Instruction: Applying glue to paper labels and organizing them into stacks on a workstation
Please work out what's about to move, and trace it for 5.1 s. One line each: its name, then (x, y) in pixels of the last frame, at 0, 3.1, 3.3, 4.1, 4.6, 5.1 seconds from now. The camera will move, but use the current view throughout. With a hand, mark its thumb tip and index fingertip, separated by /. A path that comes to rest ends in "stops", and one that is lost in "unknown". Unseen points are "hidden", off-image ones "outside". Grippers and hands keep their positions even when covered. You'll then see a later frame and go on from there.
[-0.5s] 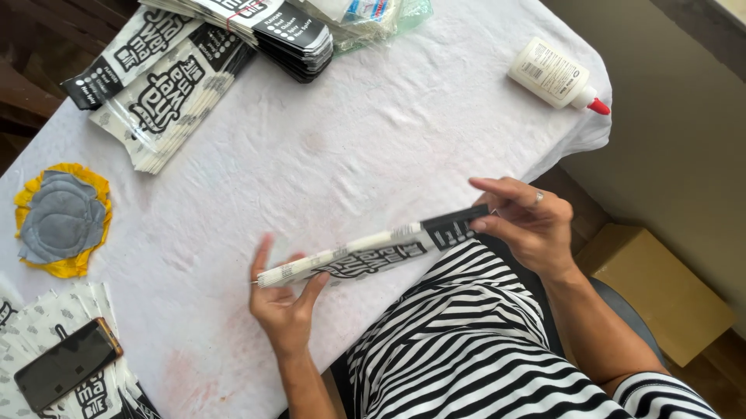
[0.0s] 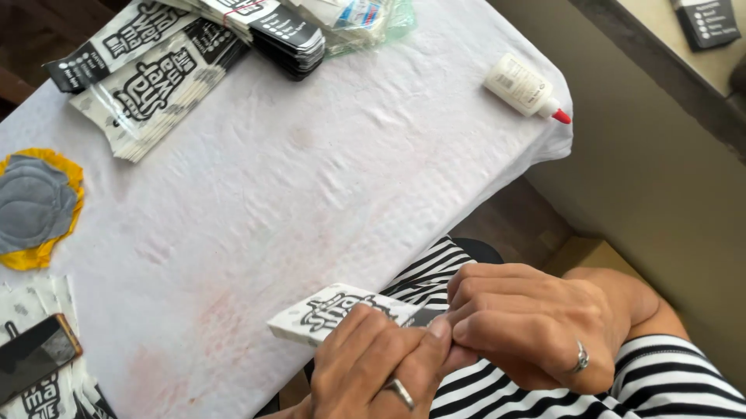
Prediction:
black smartphone: (33, 358) (33, 358) (33, 358) (31, 204) (74, 178) (74, 178)
fanned bunch of paper labels: (41, 332) (41, 332) (41, 332) (40, 366) (112, 324) (160, 316)
shawarma paper label: hidden hidden hidden (42, 352) (147, 285) (277, 198)
left hand: (475, 337)/(443, 327) (73, 385)/(33, 397) (76, 380)/(10, 398) (80, 390)/(35, 385) (186, 311)/(151, 308) (312, 277)/(305, 260)

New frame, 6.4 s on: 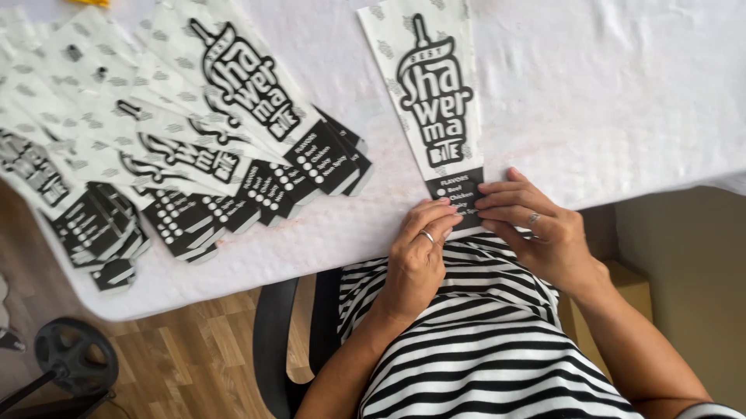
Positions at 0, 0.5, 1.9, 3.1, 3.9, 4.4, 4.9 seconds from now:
shawarma paper label: (435, 111) (518, 93) (729, 49) outside outside (738, 14) (720, 30)
shawarma paper label: (256, 90) (260, 94) (507, 88) (605, 33) (645, 41) (639, 42) (628, 46)
left hand: (451, 222)/(461, 216) (349, 181)/(344, 151) (523, 221)/(516, 212) (586, 182)/(612, 142) (640, 183)/(663, 131) (632, 168)/(654, 101) (379, 173)/(359, 146)
right hand: (476, 220)/(479, 220) (528, 211)/(517, 189) (546, 212)/(546, 212) (706, 146)/(722, 124) (713, 151)/(736, 124) (715, 151)/(726, 128) (678, 153)/(692, 138)

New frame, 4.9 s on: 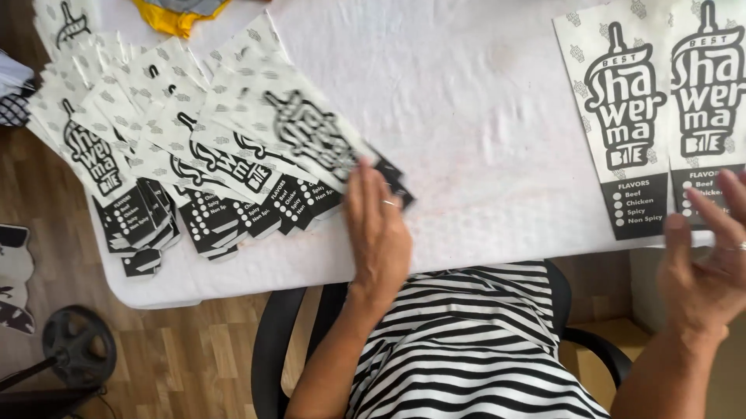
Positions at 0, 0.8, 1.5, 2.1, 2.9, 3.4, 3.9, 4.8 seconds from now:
shawarma paper label: (624, 114) (624, 114) (624, 114) (649, 110) (644, 116) stops
shawarma paper label: (315, 137) (476, 134) (488, 133) (569, 113) (577, 118) stops
shawarma paper label: hidden (339, 122) (339, 122) (339, 122) (336, 124) (497, 119) (500, 124) (501, 130)
left hand: (396, 199)/(381, 173) (502, 259)/(497, 243) (493, 246)/(495, 240) (569, 231)/(580, 207) (435, 178)/(422, 151) (527, 216)/(542, 185) (530, 253)/(519, 229) (519, 239)/(518, 235)
right hand: (679, 213)/(691, 200) (506, 253)/(502, 241) (510, 244)/(510, 242) (646, 228)/(644, 211) (630, 225)/(628, 213) (591, 236)/(595, 217) (528, 247)/(528, 235) (531, 241)/(538, 241)

